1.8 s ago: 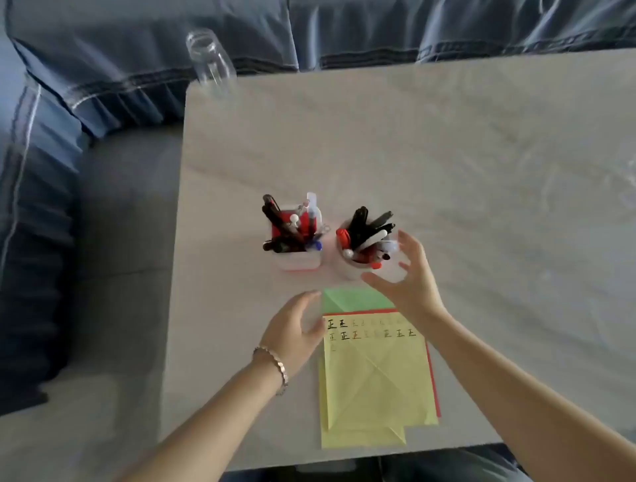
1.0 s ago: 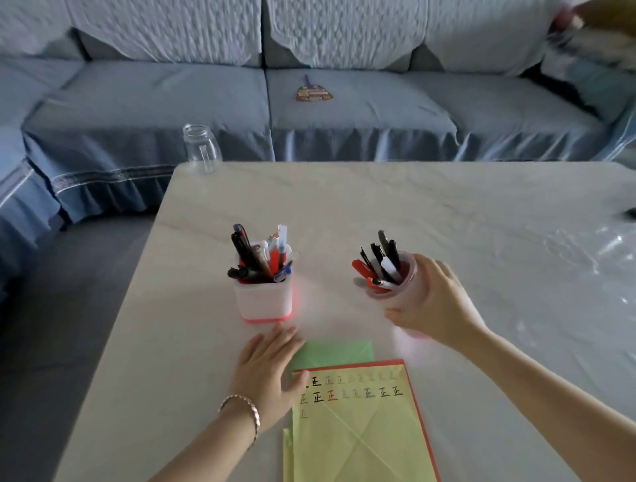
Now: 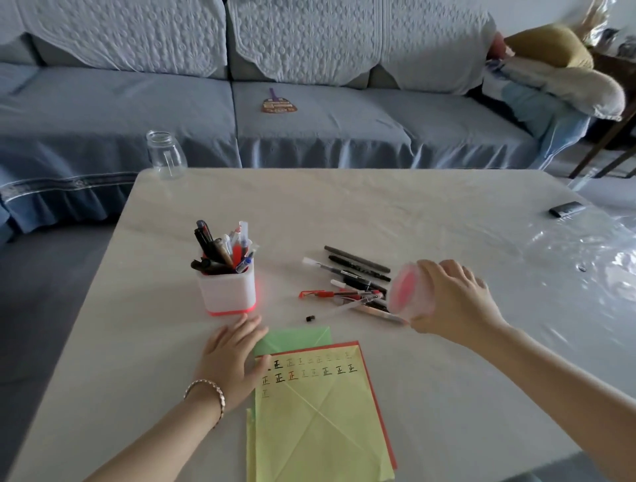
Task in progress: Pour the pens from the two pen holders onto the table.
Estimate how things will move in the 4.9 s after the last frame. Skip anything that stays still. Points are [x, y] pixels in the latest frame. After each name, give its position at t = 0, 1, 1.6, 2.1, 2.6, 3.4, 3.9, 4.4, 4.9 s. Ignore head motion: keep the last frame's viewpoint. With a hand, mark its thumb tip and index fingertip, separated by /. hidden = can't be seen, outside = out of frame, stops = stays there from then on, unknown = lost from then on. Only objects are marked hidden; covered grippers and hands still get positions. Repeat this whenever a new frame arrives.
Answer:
round pink pen holder: [417, 292] [300, 274] stops
square white and red pen holder: [228, 287] [231, 290] [213, 314] [373, 317] [408, 278] [342, 329] [234, 322] [232, 285] [231, 285]
bunch of black, blue and clear pens: [223, 249] [225, 251] [198, 276] [336, 293] [354, 275] hidden hidden hidden hidden
slim gold and clear pen: hidden hidden hidden hidden hidden hidden hidden [350, 308] [370, 328]
left hand: [269, 355]/[269, 333] [249, 277]/[195, 247] [238, 292]/[159, 246] [262, 335]/[259, 294] [267, 357]/[259, 342] [263, 352]/[252, 312] [266, 359]/[223, 284] [248, 304]/[218, 260] [324, 353]/[322, 307]
right hand: [408, 318]/[414, 262] [279, 294]/[318, 238] [238, 350]/[267, 272] [348, 364]/[366, 279] [407, 299]/[393, 242] [341, 374]/[350, 282] [315, 363]/[314, 304] [369, 313]/[363, 318] [409, 344]/[399, 348]

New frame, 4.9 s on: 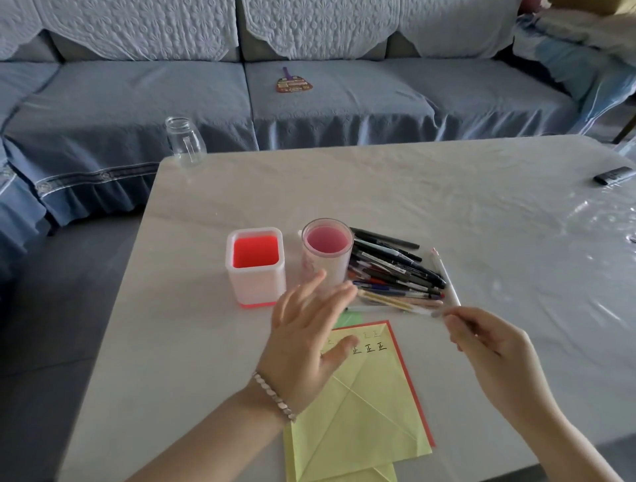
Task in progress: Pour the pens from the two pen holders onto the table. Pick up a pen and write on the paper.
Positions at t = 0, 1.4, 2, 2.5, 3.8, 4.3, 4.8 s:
slim gold and clear pen: [402, 304] [496, 325] [378, 358] [385, 367] [357, 360] [358, 360] [365, 359]
left hand: [356, 330]/[351, 284] [354, 296]/[367, 289] [305, 353]/[293, 328] [272, 367]/[283, 341] [319, 405]/[296, 348] [321, 405]/[294, 362] [322, 406]/[293, 361]
right hand: [444, 320]/[434, 324] [474, 312]/[461, 309] [328, 374]/[340, 365] [389, 337]/[345, 338] [323, 341]/[329, 368] [324, 342]/[331, 368] [327, 345]/[335, 371]

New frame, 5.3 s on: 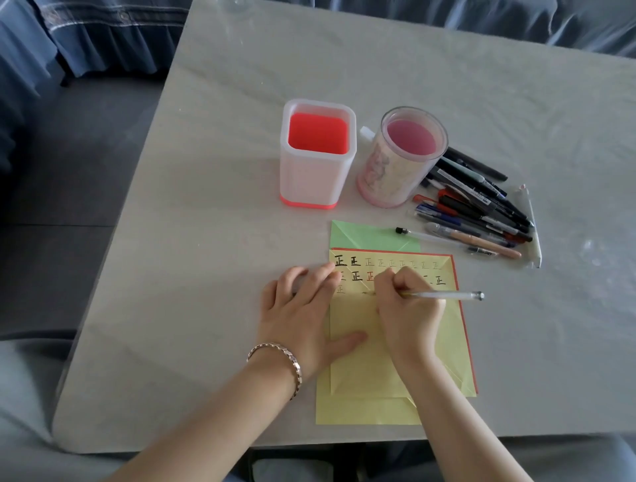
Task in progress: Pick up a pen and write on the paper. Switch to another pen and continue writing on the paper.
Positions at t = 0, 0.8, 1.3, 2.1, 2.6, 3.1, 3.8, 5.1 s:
slim gold and clear pen: [427, 294] [509, 318] [535, 336] [600, 381] outside hidden hidden hidden
translucent white pen with black ends: [446, 241] [446, 241] [446, 241] [446, 241] [446, 241] [446, 241] [444, 245] [512, 297]
left hand: [369, 330]/[337, 281] [320, 271]/[314, 235] [414, 337]/[411, 321] [515, 377]/[530, 380] outside [484, 334]/[494, 328] [374, 309]/[354, 276] [463, 336]/[460, 305]
right hand: [383, 271]/[393, 300] [473, 274]/[458, 305] [526, 287]/[493, 326] [524, 324]/[563, 388] outside outside [482, 266]/[473, 264] [453, 302]/[456, 311]

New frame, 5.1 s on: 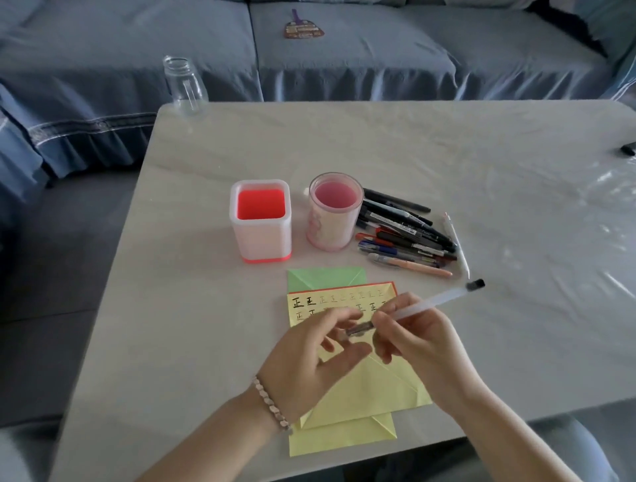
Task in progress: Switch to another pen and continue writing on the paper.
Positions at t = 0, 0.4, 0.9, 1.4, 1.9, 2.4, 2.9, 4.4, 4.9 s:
translucent white pen with black ends: [417, 307] [401, 323] [403, 349] [433, 322] [391, 311] [364, 309] [358, 311] [367, 312] [400, 319]
left hand: [376, 344]/[374, 320] [355, 348]/[362, 368] [362, 368]/[374, 388] [312, 333]/[283, 346] [320, 357]/[294, 329] [311, 349]/[292, 318] [308, 347]/[289, 319] [312, 347]/[289, 331] [315, 346]/[290, 322]
right hand: [369, 319]/[375, 326] [346, 318]/[369, 347] [348, 346]/[368, 374] [394, 294]/[398, 319] [343, 293]/[341, 313] [327, 297]/[333, 326] [317, 301]/[327, 326] [337, 303]/[347, 327] [367, 309]/[377, 333]

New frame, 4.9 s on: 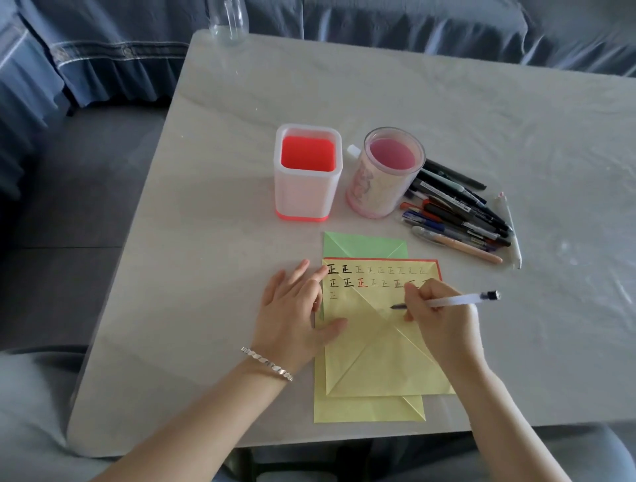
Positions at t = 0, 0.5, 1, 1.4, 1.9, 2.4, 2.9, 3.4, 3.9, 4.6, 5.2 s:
translucent white pen with black ends: [446, 301] [444, 305] [464, 322] [466, 333] [463, 335] [476, 343] [574, 350] outside hidden hidden hidden
peach pen: [457, 245] [457, 245] [457, 245] [457, 245] [457, 245] [457, 245] [457, 245] [457, 245] [457, 245] [441, 238] [443, 257]
left hand: [349, 317]/[322, 288] [312, 292]/[323, 299] [340, 310]/[358, 307] [358, 330]/[365, 321] [362, 334]/[379, 333] [388, 351]/[402, 344] [465, 353]/[475, 355] outside [590, 434]/[602, 446] [350, 310]/[345, 279] [362, 318]/[349, 271]
right hand: [409, 286]/[417, 313] [414, 278]/[399, 294] [450, 293]/[420, 316] [460, 308]/[423, 334] [452, 299]/[418, 333] [442, 303]/[440, 346] [531, 316]/[516, 353] outside outside [459, 240]/[449, 239] [449, 254]/[452, 251]

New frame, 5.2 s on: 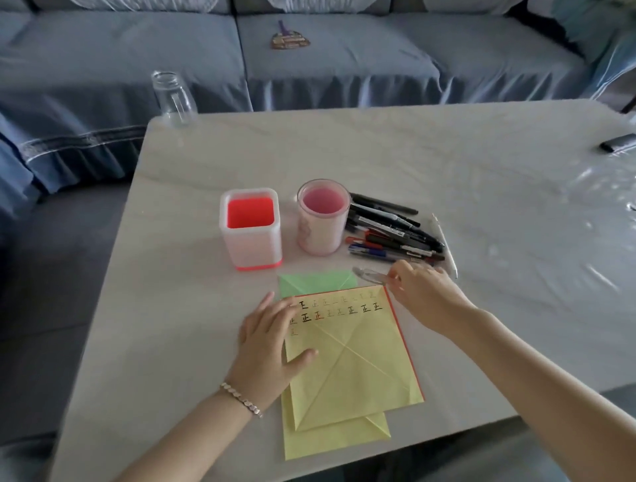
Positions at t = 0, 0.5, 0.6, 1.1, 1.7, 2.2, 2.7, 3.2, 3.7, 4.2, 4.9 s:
peach pen: [388, 278] [348, 324] [355, 323] [369, 329] [392, 312] [353, 305] [355, 317] stops
left hand: [316, 348]/[302, 306] [333, 339]/[333, 339] [339, 337]/[341, 346] [347, 344]/[345, 341] [302, 356]/[277, 350] [304, 357]/[288, 334] [304, 358]/[286, 339] [304, 357]/[280, 354] stops
right hand: [386, 275]/[391, 272] [360, 321]/[360, 313] [337, 317]/[342, 328] [326, 320]/[353, 337] [364, 295]/[349, 311] [313, 297]/[324, 311] [317, 310]/[329, 325] [314, 310]/[324, 326] [317, 309]/[328, 326] stops

